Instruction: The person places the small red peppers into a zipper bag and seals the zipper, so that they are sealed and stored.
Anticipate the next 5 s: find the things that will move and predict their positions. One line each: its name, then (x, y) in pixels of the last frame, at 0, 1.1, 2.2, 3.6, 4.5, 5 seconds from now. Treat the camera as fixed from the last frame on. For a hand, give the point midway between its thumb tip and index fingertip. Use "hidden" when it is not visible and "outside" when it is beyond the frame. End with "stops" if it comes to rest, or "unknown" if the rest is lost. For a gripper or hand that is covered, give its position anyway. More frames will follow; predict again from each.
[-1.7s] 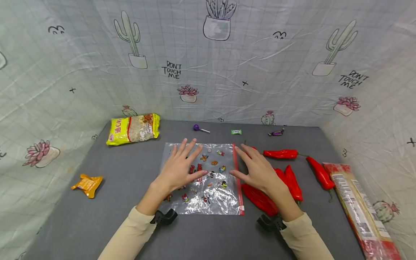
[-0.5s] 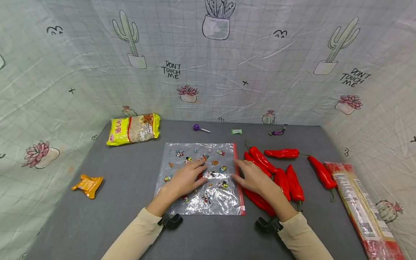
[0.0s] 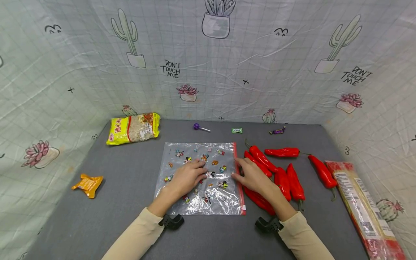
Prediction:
left hand: (206, 174) (205, 172) (202, 167) (195, 159) stops
right hand: (232, 168) (231, 167) (233, 162) (238, 161) (261, 173) (261, 174)

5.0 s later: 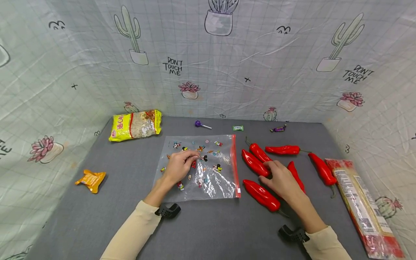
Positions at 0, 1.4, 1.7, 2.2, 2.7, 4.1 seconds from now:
red pepper: (255, 163) (226, 156) (224, 156) (218, 160) stops
right hand: (262, 172) (233, 159) (232, 157) (244, 151) (275, 141) (288, 149)

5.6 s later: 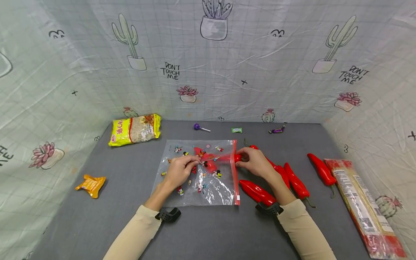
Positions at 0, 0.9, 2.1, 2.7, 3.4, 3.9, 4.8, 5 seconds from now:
red pepper: (227, 158) (215, 160) (215, 160) (215, 160) (215, 160) (215, 160) hidden hidden
red pepper: (322, 170) (322, 170) (322, 170) (321, 168) (308, 154) (278, 151) (230, 158) (222, 159)
right hand: (235, 159) (232, 158) (307, 157) (323, 174) (316, 162) (289, 157) (238, 161) (232, 162)

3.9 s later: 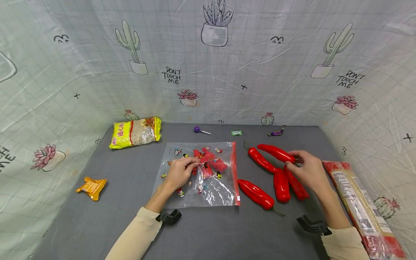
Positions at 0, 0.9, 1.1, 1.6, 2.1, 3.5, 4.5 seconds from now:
red pepper: (277, 153) (230, 160) (222, 161) (211, 165) (210, 166) hidden hidden
red pepper: (261, 161) (261, 161) (261, 161) (261, 161) hidden (255, 159) (234, 159)
right hand: (288, 159) (238, 163) (232, 164) (223, 167) (237, 157) (256, 143) (245, 157)

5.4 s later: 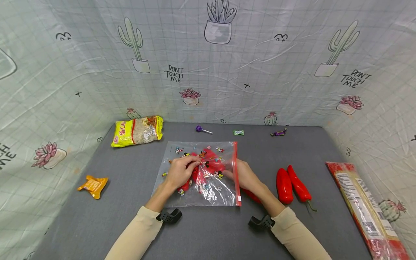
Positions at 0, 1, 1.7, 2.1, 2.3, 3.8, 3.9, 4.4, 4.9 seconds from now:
red pepper: (299, 184) (299, 184) (297, 184) (300, 181) (297, 171) (220, 165) stops
right hand: (222, 169) (250, 166) (299, 183) (304, 187) (301, 178) (228, 171) (228, 171) (241, 168) (260, 183)

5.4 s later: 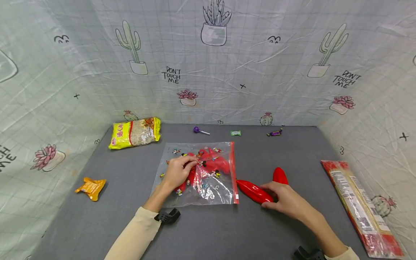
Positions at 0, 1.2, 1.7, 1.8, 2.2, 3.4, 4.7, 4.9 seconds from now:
red pepper: (255, 192) (239, 163) (223, 163) (218, 164) (208, 165) hidden hidden hidden
red pepper: (280, 180) (280, 180) (280, 180) (280, 180) (280, 180) hidden (262, 169) (249, 167)
right hand: (260, 198) (243, 167) (228, 167) (226, 168) (219, 169) (255, 168) (266, 175) (255, 173)

